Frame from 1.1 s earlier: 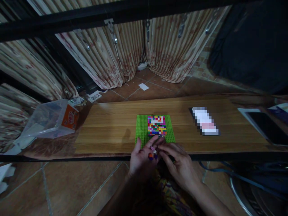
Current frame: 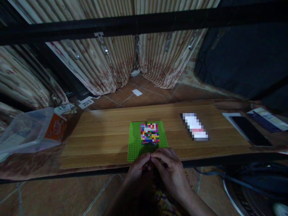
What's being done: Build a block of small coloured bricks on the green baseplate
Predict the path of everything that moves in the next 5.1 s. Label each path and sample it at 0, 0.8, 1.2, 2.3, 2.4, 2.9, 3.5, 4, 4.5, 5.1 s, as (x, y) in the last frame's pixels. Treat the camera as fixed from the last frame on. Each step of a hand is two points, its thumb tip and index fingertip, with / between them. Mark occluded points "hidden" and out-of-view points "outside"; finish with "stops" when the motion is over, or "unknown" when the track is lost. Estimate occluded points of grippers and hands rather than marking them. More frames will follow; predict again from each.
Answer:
handful of small coloured bricks: (148, 166) (139, 154) hidden hidden hidden (133, 153) (133, 155) (132, 152) (133, 151) (132, 150)
left hand: (150, 155)/(150, 164) (141, 144)/(144, 147) (135, 138)/(139, 138) (138, 139)/(140, 139) (138, 139)/(140, 139) (135, 140)/(138, 139) (134, 141)/(138, 139) (133, 141)/(138, 139) (130, 139)/(139, 139) (130, 139)/(138, 139)
right hand: (154, 159)/(150, 157) (154, 135)/(152, 133) (146, 128)/(145, 127) (144, 128)/(145, 128) (144, 128)/(145, 128) (139, 143)/(135, 144) (136, 153)/(132, 150) (136, 150)/(132, 150) (149, 143)/(145, 140) (151, 140)/(149, 138)

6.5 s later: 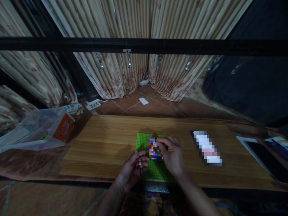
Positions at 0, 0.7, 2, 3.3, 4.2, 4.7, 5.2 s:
handful of small coloured bricks: (139, 164) (138, 165) (139, 164) (136, 167) (132, 167) hidden hidden
small white brick: hidden hidden hidden hidden (152, 165) (161, 188) outside
left hand: (138, 151)/(146, 153) (138, 151)/(146, 153) (138, 152)/(146, 154) (138, 152)/(146, 152) (135, 156)/(137, 157) (142, 177)/(141, 173) unknown
right hand: (159, 143)/(156, 143) (158, 143)/(155, 144) (155, 139)/(156, 137) (140, 165)/(138, 167) (155, 172)/(149, 169) (161, 188)/(153, 187) outside

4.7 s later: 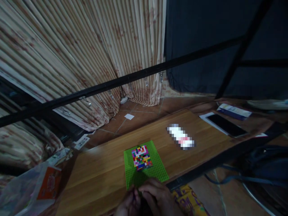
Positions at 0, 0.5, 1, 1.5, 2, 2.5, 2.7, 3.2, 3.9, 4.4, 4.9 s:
handful of small coloured bricks: hidden hidden hidden outside (129, 193) hidden hidden hidden hidden hidden hidden
small white brick: (143, 193) outside outside (181, 214) (139, 153) (138, 152) (138, 151) (138, 151) hidden hidden hidden
small orange-red brick: hidden hidden hidden hidden hidden hidden hidden hidden hidden (131, 171) (134, 164)
right hand: (144, 193)/(137, 196) outside outside outside/(178, 214) (140, 154)/(140, 152) (138, 153)/(139, 151) (137, 154)/(139, 150) (137, 153)/(138, 149) (137, 170)/(130, 170) (131, 174)/(128, 176) (136, 167)/(134, 172)

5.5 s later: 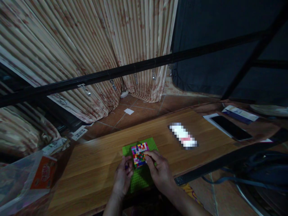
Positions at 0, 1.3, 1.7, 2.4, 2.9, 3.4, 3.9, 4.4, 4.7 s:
small orange-red brick: (145, 154) (139, 147) (139, 147) hidden hidden hidden hidden hidden hidden
left hand: (126, 156)/(131, 157) (127, 157)/(130, 161) (128, 157)/(131, 161) (128, 162)/(128, 159) (129, 160)/(130, 158) (132, 162)/(132, 164) (127, 163)/(129, 158) (128, 163)/(130, 159) (130, 163)/(130, 161)
right hand: (148, 157)/(142, 155) (141, 148)/(140, 146) (140, 148)/(140, 145) (141, 148)/(142, 139) (150, 145)/(148, 145) (151, 147)/(147, 146) (151, 147)/(147, 147) (150, 147)/(148, 147) (150, 150)/(147, 148)

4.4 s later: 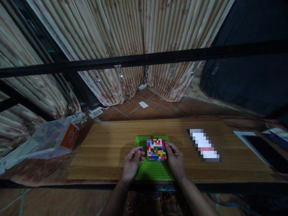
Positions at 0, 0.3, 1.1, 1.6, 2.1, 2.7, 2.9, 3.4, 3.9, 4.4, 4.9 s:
small purple brick: (140, 149) (141, 150) (142, 152) (162, 145) (158, 142) (158, 142) (157, 142) (158, 142) hidden hidden hidden
left hand: (142, 151)/(142, 148) (143, 152)/(142, 150) (142, 155)/(142, 157) (143, 152)/(145, 153) (146, 153)/(147, 154) (145, 154)/(147, 154) (146, 153)/(147, 154) (146, 153)/(146, 153) (148, 142)/(145, 138) (152, 138)/(153, 140) (150, 137)/(153, 140)
right hand: (166, 144)/(163, 143) (166, 146)/(163, 144) (143, 154)/(139, 153) (163, 147)/(160, 145) (160, 144)/(158, 142) (158, 143)/(159, 142) (158, 143)/(159, 143) (158, 142)/(159, 142) (158, 138)/(160, 132) (157, 137)/(155, 139) (162, 135)/(155, 138)

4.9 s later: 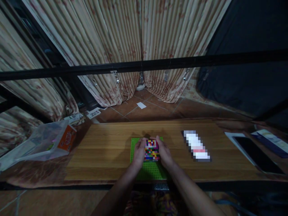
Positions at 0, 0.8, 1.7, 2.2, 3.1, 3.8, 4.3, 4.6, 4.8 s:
left hand: (145, 139)/(149, 142) (145, 141)/(148, 142) (144, 141)/(148, 144) (145, 141)/(148, 143) (150, 142)/(149, 143) (149, 161)/(144, 148) (150, 159)/(144, 146) stops
right hand: (156, 137)/(151, 140) (155, 139)/(151, 140) (156, 140)/(152, 141) (154, 142)/(151, 141) (152, 143)/(151, 142) (155, 159)/(156, 147) stops

